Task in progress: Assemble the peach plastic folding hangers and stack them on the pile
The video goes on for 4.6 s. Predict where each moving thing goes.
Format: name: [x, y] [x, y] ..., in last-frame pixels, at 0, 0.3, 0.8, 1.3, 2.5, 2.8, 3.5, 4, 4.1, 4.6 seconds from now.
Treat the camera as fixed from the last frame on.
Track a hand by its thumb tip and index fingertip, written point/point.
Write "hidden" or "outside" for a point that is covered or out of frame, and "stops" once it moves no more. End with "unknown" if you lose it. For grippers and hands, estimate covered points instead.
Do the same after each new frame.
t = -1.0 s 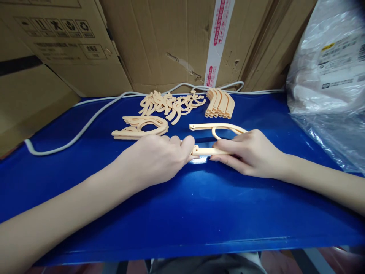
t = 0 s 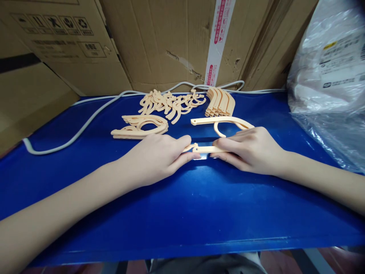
small peach hanger clip: [187, 148] [188, 151] [188, 150] [188, 150] [190, 154] [189, 157] [186, 148] [188, 151] [188, 151] [190, 154]
right hand: [214, 155]/[218, 152] [214, 155]/[218, 153] [214, 157]/[217, 155] [214, 154]/[219, 152] [214, 158]/[220, 158] [214, 159]/[219, 160] [215, 154]/[218, 151] [215, 156]/[216, 152] [215, 156]/[217, 153] [216, 160]/[224, 162]

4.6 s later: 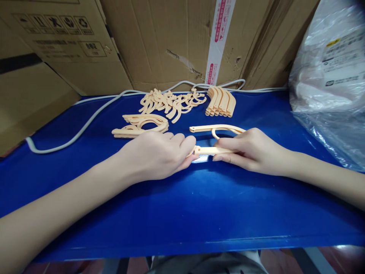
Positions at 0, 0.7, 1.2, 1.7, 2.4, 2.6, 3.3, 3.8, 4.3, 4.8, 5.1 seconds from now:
peach folding hanger: [225, 136] [226, 134] [226, 133] [225, 131] [215, 136] [215, 138] [214, 146] [217, 143] stops
small peach hanger clip: [190, 153] [186, 154] [187, 153] hidden hidden hidden [193, 129] [199, 132] [203, 136] [206, 144] [205, 149]
left hand: [194, 152]/[180, 151] [192, 151]/[178, 153] [195, 152]/[181, 154] [195, 150]/[185, 158] [189, 145]/[180, 153] [196, 157]/[181, 159] [200, 157]/[196, 158] [202, 158]/[197, 160] [202, 158]/[200, 160] [198, 155]/[202, 153] [200, 157]/[203, 154]
right hand: [216, 159]/[224, 160] [215, 155]/[218, 154] [214, 154]/[218, 153] [212, 159]/[212, 150] [222, 131]/[220, 132] [220, 134]/[216, 135] [217, 137]/[212, 138] [220, 131]/[217, 135] [221, 129]/[217, 134] [222, 128]/[219, 132] [221, 128]/[217, 130]

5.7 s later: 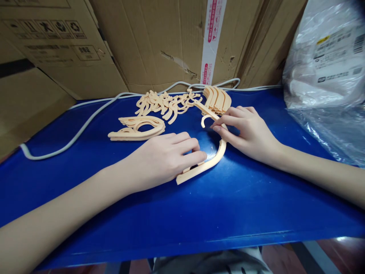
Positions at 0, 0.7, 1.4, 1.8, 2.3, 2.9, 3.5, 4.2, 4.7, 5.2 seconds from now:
peach folding hanger: [213, 145] [214, 146] [211, 146] [209, 150] [209, 153] [209, 158] [222, 176] [207, 163] [196, 165] [177, 151]
small peach hanger clip: [198, 164] [196, 169] hidden hidden hidden hidden hidden hidden [189, 147] [192, 142]
small peach hanger clip: hidden hidden hidden hidden hidden hidden [164, 153] [218, 116] [244, 137] [230, 146]
left hand: [196, 158]/[201, 159] [200, 164]/[202, 163] [202, 173]/[200, 163] [198, 165]/[203, 163] [196, 163]/[207, 155] [200, 173]/[204, 166] [218, 201]/[211, 182] [192, 157]/[194, 159] [191, 154]/[184, 146] [183, 142]/[183, 144]
right hand: [215, 128]/[213, 131] [217, 129]/[215, 131] [216, 133]/[208, 134] [216, 140]/[208, 144] [216, 143]/[207, 148] [215, 148]/[207, 152] [197, 144]/[189, 141] [231, 107]/[232, 107] [226, 117]/[217, 111] [218, 149]/[212, 139]

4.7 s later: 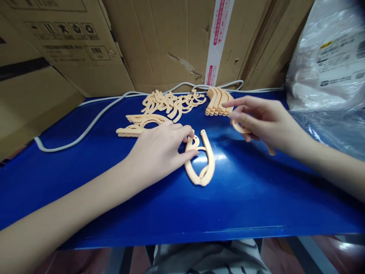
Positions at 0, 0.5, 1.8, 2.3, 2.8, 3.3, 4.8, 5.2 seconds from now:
peach folding hanger: [200, 159] [183, 146] [189, 152] [192, 149] [192, 140] [194, 140] [199, 140] [199, 141]
small peach hanger clip: [246, 133] [233, 142] [240, 142] [224, 136] [228, 131] [230, 132] [228, 136] [228, 136]
left hand: [196, 149]/[189, 141] [189, 138]/[188, 140] [204, 165]/[202, 155] [202, 158]/[197, 158] [205, 147]/[197, 149] [206, 147]/[200, 148] [207, 149]/[208, 151] [207, 150]/[210, 151]
right hand: [230, 115]/[222, 110] [222, 146]/[215, 137] [228, 147]/[231, 146] [223, 141]/[218, 140] [228, 135]/[217, 136] [221, 144]/[219, 138] [220, 144]/[220, 146] [219, 144]/[221, 147]

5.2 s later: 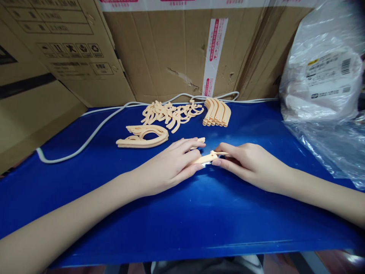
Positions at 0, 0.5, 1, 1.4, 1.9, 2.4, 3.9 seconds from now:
left hand: [202, 167]/[205, 166] [201, 167]/[202, 167] [200, 167]/[198, 169] [201, 168]/[200, 168] [203, 168]/[200, 170] [203, 168]/[198, 170] [203, 168]/[202, 168]
right hand: [213, 161]/[216, 161] [213, 161]/[216, 162] [213, 162]/[215, 162] [214, 161]/[217, 162] [215, 163]/[217, 162] [216, 163]/[215, 161] [216, 162]/[224, 165]

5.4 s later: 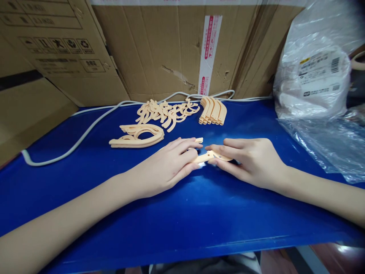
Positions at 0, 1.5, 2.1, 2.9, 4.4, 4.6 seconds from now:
peach folding hanger: [193, 156] [191, 159] [192, 159] [192, 159] [178, 168] [179, 170]
small peach hanger clip: [221, 157] [220, 162] [221, 164] [222, 164] [205, 173] [204, 179]
left hand: [198, 166]/[201, 166] [197, 168]/[199, 168] [197, 169]/[195, 171] [196, 170]/[194, 172] [186, 155]/[190, 136] [186, 156]/[190, 137]
right hand: [214, 159]/[207, 150] [211, 162]/[207, 153] [210, 164]/[208, 157] [210, 165]/[211, 161] [220, 184]/[206, 190] [222, 184]/[211, 195]

